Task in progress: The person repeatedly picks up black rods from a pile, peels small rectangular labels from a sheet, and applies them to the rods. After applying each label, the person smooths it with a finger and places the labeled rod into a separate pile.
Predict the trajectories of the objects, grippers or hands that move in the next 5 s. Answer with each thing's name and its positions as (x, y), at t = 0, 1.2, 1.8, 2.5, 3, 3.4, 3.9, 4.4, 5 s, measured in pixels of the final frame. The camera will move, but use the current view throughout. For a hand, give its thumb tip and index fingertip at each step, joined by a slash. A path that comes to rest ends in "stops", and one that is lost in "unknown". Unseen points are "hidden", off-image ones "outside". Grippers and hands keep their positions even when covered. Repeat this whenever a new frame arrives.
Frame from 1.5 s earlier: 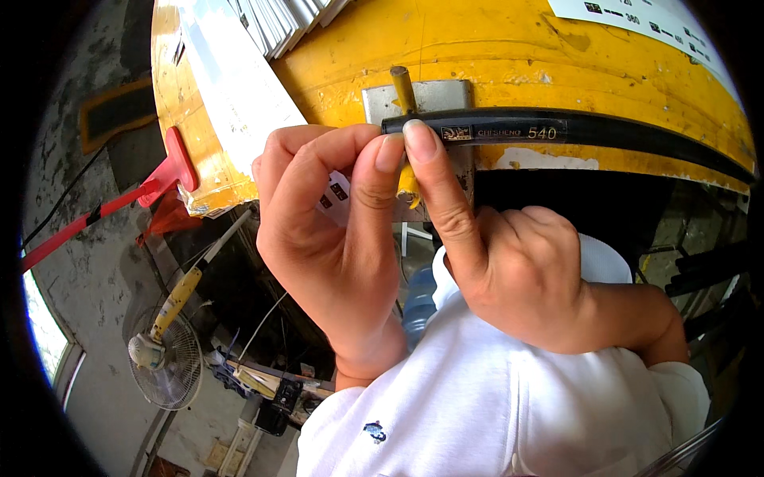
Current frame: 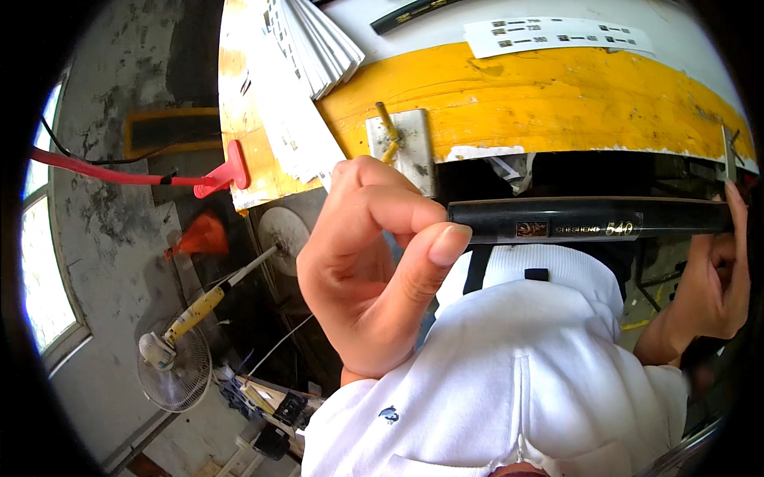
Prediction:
black rod: (657, 218) (725, 253) hidden hidden hidden hidden hidden hidden hidden
black rod: (424, 7) (424, 7) (424, 7) outside (609, 104) (612, 111) (628, 120) (629, 123) (637, 141)
left hand: (467, 235)/(437, 230) (644, 253)/(644, 251) (641, 226)/(651, 219) (607, 67)/(596, 12) (575, 128)/(582, 86) (573, 131)/(575, 95) (587, 137)/(586, 110) (589, 141)/(582, 106) (583, 134)/(542, 67)
right hand: (707, 216)/(723, 181) (706, 239)/(721, 241) unknown

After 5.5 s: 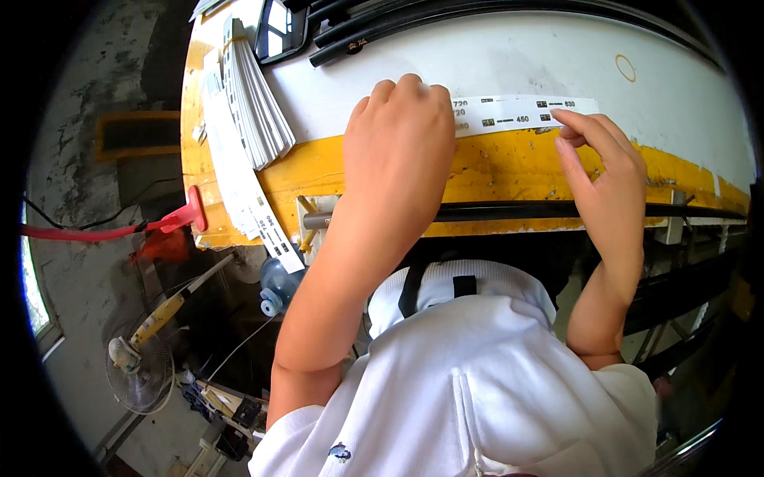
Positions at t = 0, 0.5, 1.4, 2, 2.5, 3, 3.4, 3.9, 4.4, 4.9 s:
white label sheet: (495, 114) (516, 113) (498, 115) (497, 115) (493, 115) (491, 115) (501, 110) stops
small clear label with gold 540 print: hidden (504, 101) (504, 102) (504, 102) (504, 103) (501, 107) (477, 240) (389, 290) (354, 273) (342, 226)
left hand: (442, 137)/(431, 114) (443, 141)/(426, 130) (394, 213)/(361, 155) (501, 207)/(470, 131) (500, 212)/(471, 128) (498, 204)/(470, 127) (431, 212)/(437, 169) (380, 283)/(368, 281) (346, 267)/(333, 274) (330, 225)/(319, 234)
right hand: (563, 145)/(562, 117) (606, 160)/(604, 136) (555, 139)/(556, 115) (532, 124)/(534, 106) (534, 108)/(546, 101) (536, 120)/(537, 118) (548, 238)/(555, 234) (456, 270)/(461, 262) (419, 264)/(416, 259) (394, 220)/(382, 207)

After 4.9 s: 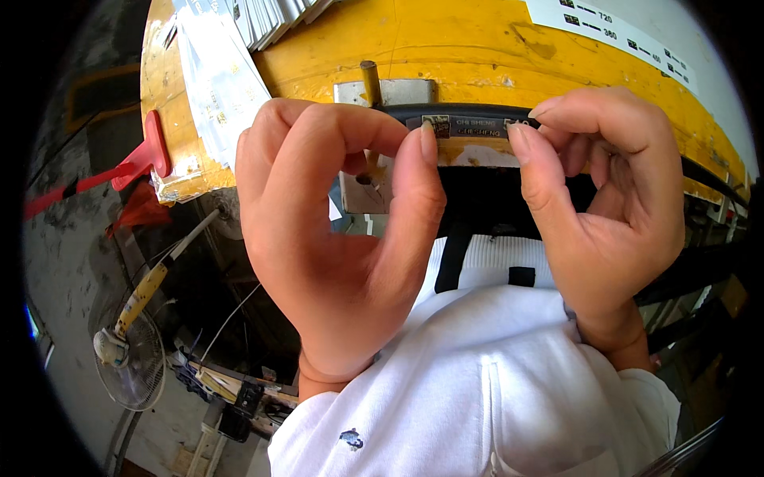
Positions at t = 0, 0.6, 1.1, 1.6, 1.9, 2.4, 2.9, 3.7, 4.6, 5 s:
left hand: (409, 134)/(388, 149) (409, 134)/(389, 159) (413, 136)/(388, 163) (410, 138)/(384, 166) (416, 139)/(386, 167) (412, 138)/(382, 167) (409, 135)/(384, 162) (404, 125)/(381, 149) (340, 120)/(335, 128) (336, 117)/(334, 134)
right hand: (522, 138)/(543, 106) (526, 146)/(545, 98) (525, 155)/(538, 112) (523, 156)/(534, 120) (517, 154)/(530, 116) (517, 154)/(524, 116) (559, 196)/(551, 141) (547, 196)/(544, 113) (567, 175)/(521, 117) (551, 181)/(512, 116)

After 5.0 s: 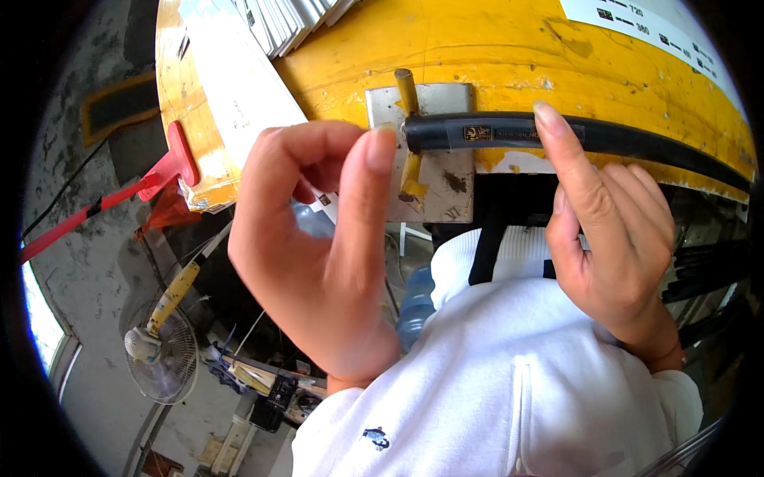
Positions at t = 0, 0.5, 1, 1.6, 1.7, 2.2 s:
left hand: (369, 127)/(367, 143) (442, 146)/(417, 161) (450, 145)/(431, 158) (434, 139)/(419, 162) (435, 139)/(420, 161) (429, 137)/(411, 158)
right hand: (587, 182)/(548, 118) (599, 174)/(575, 111) (603, 171)/(576, 121) stops

